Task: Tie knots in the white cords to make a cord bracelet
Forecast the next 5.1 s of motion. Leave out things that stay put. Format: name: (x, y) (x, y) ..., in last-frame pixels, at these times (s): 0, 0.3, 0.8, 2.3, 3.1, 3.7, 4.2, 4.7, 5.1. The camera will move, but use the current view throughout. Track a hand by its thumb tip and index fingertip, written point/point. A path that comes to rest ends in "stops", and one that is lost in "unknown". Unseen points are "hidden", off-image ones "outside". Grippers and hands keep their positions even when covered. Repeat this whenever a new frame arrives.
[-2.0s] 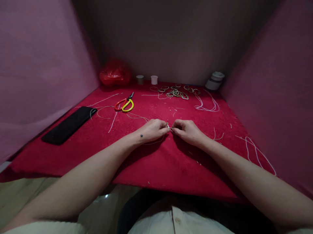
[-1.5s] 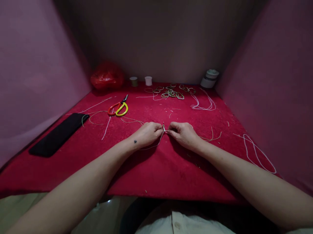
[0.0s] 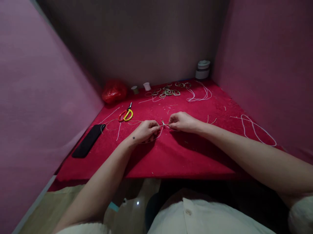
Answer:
white knotted cord bracelet: (163, 124) (164, 125) (165, 131) (158, 130) (164, 127) (164, 124) (166, 124) (167, 124) (168, 125)
left hand: (160, 128)/(158, 132) (156, 133)/(153, 138) (164, 138)/(161, 144) (144, 121)/(147, 121) (163, 124)/(163, 126) (163, 122)/(163, 125) (167, 124)/(164, 125) (167, 122)/(164, 125) (168, 125)/(167, 125)
right hand: (172, 125)/(170, 128) (169, 123)/(164, 124) (169, 132)/(159, 125) (166, 122)/(164, 120) (167, 122)/(163, 118) (175, 124)/(172, 125) (176, 124)/(175, 125) (176, 128)/(174, 129) (175, 131)/(172, 132)

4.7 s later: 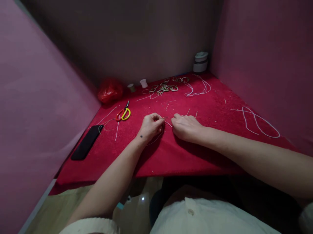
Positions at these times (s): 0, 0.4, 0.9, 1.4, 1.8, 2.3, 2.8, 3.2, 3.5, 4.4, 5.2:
left hand: (166, 120)/(162, 122) (166, 122)/(166, 123) (167, 122)/(168, 124) (167, 123)/(169, 125) (162, 130)/(168, 128) (164, 126)/(167, 124) (166, 124)/(166, 121) (166, 123)/(164, 117) (165, 123)/(163, 116) (163, 123)/(162, 112) (164, 123)/(161, 110)
right hand: (175, 125)/(173, 126) (174, 128)/(171, 129) (181, 133)/(178, 138) (176, 129)/(176, 134) (169, 115)/(167, 119) (169, 113)/(169, 118) (171, 110)/(170, 113) (164, 111)/(162, 110) (161, 111)/(161, 108) (160, 108)/(159, 107) (159, 112)/(159, 110)

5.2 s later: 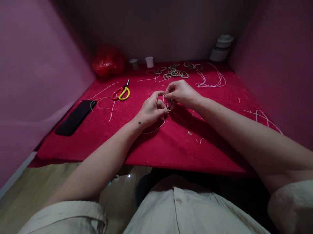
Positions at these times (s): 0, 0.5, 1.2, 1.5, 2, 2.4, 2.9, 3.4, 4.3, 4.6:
left hand: (168, 111)/(167, 96) (167, 111)/(167, 96) (169, 113)/(169, 107) (166, 114)/(169, 108) (169, 114)/(170, 106) (168, 114)/(170, 106) (168, 116)/(172, 106) (167, 113)/(169, 105) (164, 111)/(166, 101) (161, 104)/(162, 98)
right hand: (164, 98)/(165, 95) (171, 107)/(172, 108) (173, 112)/(170, 115) (170, 116)/(169, 118) (182, 102)/(182, 101) (185, 104)/(186, 106) (177, 97)/(177, 98) (185, 95)/(179, 88) (162, 112)/(159, 98) (164, 109)/(161, 97)

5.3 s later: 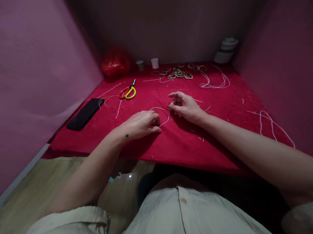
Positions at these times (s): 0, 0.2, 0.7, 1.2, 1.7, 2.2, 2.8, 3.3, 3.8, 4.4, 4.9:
left hand: (159, 128)/(158, 128) (159, 127)/(159, 129) (166, 105)/(167, 106) (166, 102)/(166, 104) (153, 101)/(155, 104) (167, 97)/(167, 98) (171, 99)/(171, 100) (171, 97)/(172, 99) (171, 100)/(172, 101) (173, 114)/(170, 115) (172, 111)/(172, 115)

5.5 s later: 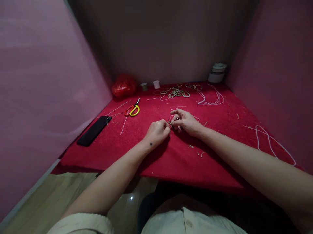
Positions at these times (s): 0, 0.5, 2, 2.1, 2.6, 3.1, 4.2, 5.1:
left hand: (167, 128)/(169, 131) (173, 128)/(171, 133) (135, 125)/(135, 128) (134, 126)/(134, 129) (129, 131)/(129, 133) (131, 139)/(129, 143) (161, 124)/(160, 126) (161, 124)/(160, 126)
right hand: (173, 125)/(170, 115) (173, 125)/(170, 115) (173, 125)/(171, 117) (174, 125)/(171, 117) (174, 126)/(170, 119) (174, 129)/(168, 127) (180, 119)/(178, 118) (183, 121)/(181, 123)

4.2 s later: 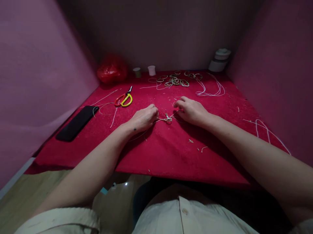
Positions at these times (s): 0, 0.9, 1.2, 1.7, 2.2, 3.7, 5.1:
left hand: (157, 116)/(156, 118) (157, 116)/(156, 118) (157, 116)/(156, 118) (156, 117)/(156, 117) (159, 119)/(160, 116) (151, 121)/(146, 125) (159, 119)/(160, 121)
right hand: (179, 111)/(176, 110) (182, 114)/(179, 115) (173, 116)/(170, 117) (175, 115)/(174, 118) (174, 117)/(172, 115) (185, 121)/(184, 123) (171, 118)/(171, 121)

